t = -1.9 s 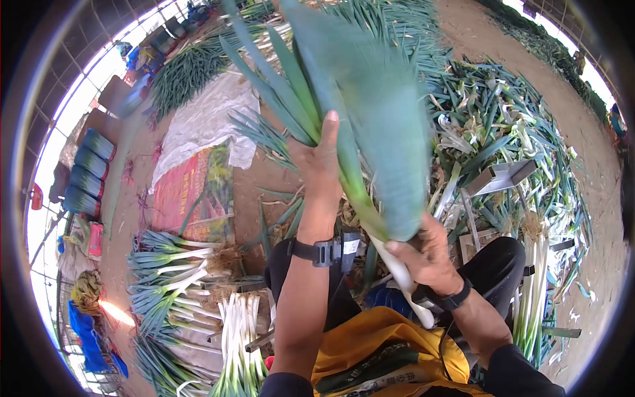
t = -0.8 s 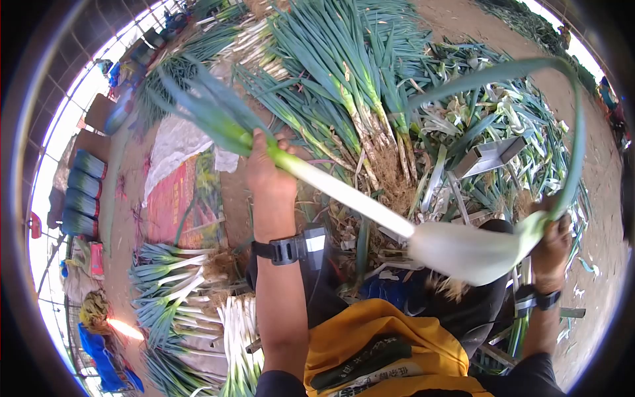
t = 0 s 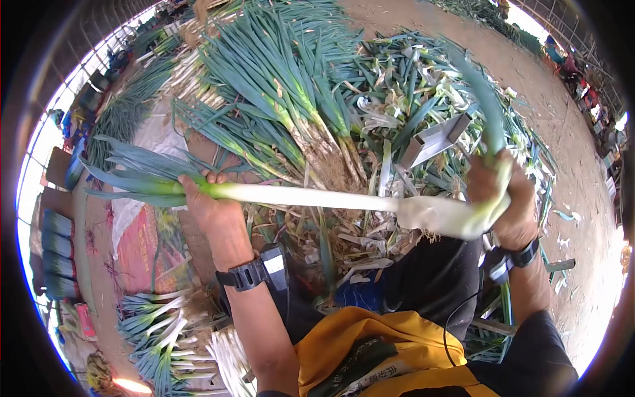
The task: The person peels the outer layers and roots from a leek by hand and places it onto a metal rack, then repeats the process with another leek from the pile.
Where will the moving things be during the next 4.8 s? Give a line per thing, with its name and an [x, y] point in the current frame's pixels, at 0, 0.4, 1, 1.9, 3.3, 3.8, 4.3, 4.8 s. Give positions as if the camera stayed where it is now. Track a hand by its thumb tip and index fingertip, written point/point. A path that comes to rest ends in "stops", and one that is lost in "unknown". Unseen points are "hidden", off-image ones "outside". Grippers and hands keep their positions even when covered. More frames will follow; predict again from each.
leek with long white stalk: [234, 192] [214, 202] [210, 200] [196, 210] [190, 196] [189, 201] [196, 200] [115, 276]
outer leek leaf with white sheath: [499, 179] [505, 163] hidden hidden hidden hidden hidden hidden
left hand: [181, 177]/[197, 176] [153, 198]/[166, 196] [150, 198]/[168, 195] [134, 208]/[152, 198] [138, 206]/[166, 183] [139, 202]/[155, 188] [152, 194]/[162, 190] [117, 259]/[106, 264]
right hand: [508, 160]/[481, 146] [533, 178]/[529, 165] [481, 200]/[482, 167] [516, 130]/[511, 124] [393, 199]/[396, 184] [405, 194]/[410, 199] [388, 200]/[388, 173] [234, 257]/[220, 244]

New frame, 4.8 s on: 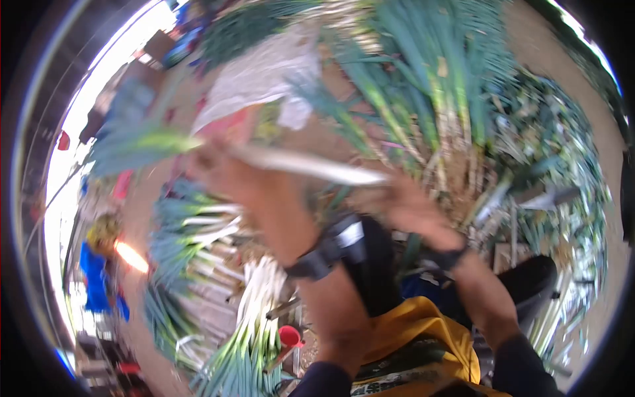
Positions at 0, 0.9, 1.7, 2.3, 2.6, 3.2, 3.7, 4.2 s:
leek with withered leaf tips: hidden [481, 135] [488, 121] [469, 153] [429, 171] [431, 164] [438, 169] [433, 167]
long green leek leaves: hidden hidden hidden hidden hidden [466, 102] [488, 96] [577, 168]
left hand: [241, 134]/[218, 132] [398, 94]/[404, 99] [423, 93]/[428, 102] [417, 93]/[419, 97] [403, 97]/[401, 88] [430, 103]/[428, 95] [439, 110]/[435, 103] [422, 104]/[417, 98]
right hand: [383, 200]/[372, 180] [477, 198]/[479, 198] [475, 168]/[474, 168] [458, 266]/[470, 246] [448, 262]/[460, 236] [441, 172]/[445, 136] [446, 173]/[450, 146] [462, 177]/[469, 173]

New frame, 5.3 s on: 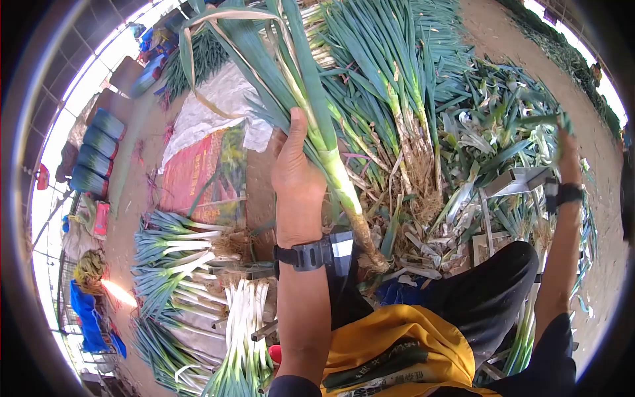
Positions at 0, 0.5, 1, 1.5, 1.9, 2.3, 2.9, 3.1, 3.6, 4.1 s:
leek with withered leaf tips: [332, 167] [387, 168] [383, 164] [379, 161] [378, 163] [399, 153] [390, 174] [382, 173] [374, 174] [372, 175]
broad leek leaf with sheath: hidden hidden hidden hidden hidden [354, 71] [394, 91] [450, 120] [472, 109] [513, 202]
left hand: [296, 113]/[302, 105] [356, 115]/[350, 107] [357, 120]/[342, 125] [351, 119]/[351, 125] [343, 116]/[345, 121] [322, 109]/[360, 101] [365, 112]/[373, 110] [362, 115]/[370, 121] [346, 114]/[361, 125] [332, 119]/[350, 130]
right hand: [563, 136]/[559, 127] [393, 209]/[410, 183] [391, 196]/[401, 187] [389, 189]/[400, 169] [396, 185]/[405, 171] [406, 184]/[410, 165] [395, 201]/[398, 183] [401, 208]/[404, 177] [408, 205]/[413, 189] [427, 232]/[424, 242]

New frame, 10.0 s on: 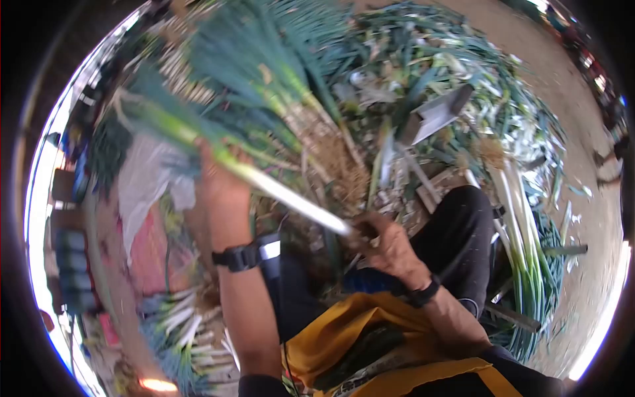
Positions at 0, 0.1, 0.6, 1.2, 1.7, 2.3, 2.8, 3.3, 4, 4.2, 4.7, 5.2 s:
leek with withered leaf tips: [233, 164] [235, 166] [231, 159] [230, 171] [236, 173] [238, 174] [232, 175] [234, 175] [239, 186] [234, 189] [216, 195] [188, 197]
thin pale leek skin: hidden hidden hidden hidden hidden hidden hidden hidden [318, 264] [346, 270] [398, 279] [415, 107]
left hand: [197, 141]/[222, 139] [195, 138]/[226, 139] [190, 144]/[225, 138] [195, 146]/[212, 147] [203, 147]/[219, 148] [206, 147]/[222, 149] [203, 149]/[220, 152] [209, 153]/[225, 153] [201, 155]/[214, 149] [189, 155]/[203, 156] [169, 165]/[182, 169] [144, 184]/[162, 181]
right hand: [357, 243]/[359, 222] [352, 244]/[354, 219] [325, 232]/[324, 210] [315, 240]/[320, 225] [318, 244]/[324, 237] [313, 239]/[318, 227] [318, 246]/[316, 240] [309, 238]/[311, 224] [323, 276]/[322, 261] [329, 302]/[332, 294] [387, 327]/[379, 319] [450, 90]/[451, 68]

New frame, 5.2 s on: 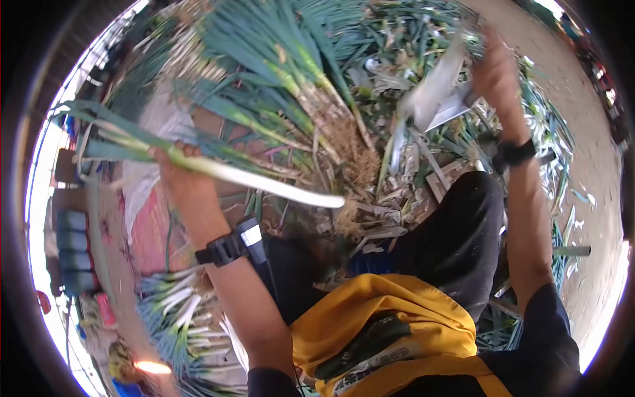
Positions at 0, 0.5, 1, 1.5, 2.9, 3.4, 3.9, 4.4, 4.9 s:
leek with withered leaf tips: [198, 164] [192, 167] [176, 182] [203, 168] [263, 173] [269, 185] [200, 190] [256, 187] [261, 178]
withered leaf strip: hidden hidden hidden [175, 75] outside outside hidden hidden hidden
left hand: [153, 149]/[172, 146] [144, 162]/[161, 155] [136, 177]/[151, 168] [174, 144]/[189, 141] [227, 127]/[273, 149] [232, 131]/[289, 154] [162, 152]/[196, 162] [218, 130]/[280, 150] [220, 143]/[272, 118]
right hand: [471, 74]/[472, 53] [354, 211]/[356, 193] [403, 181]/[402, 183] [316, 171]/[311, 153] outside/[286, 8] outside/[280, 10] [407, 157]/[405, 151] [270, 102]/[271, 84] [257, 53]/[262, 64]

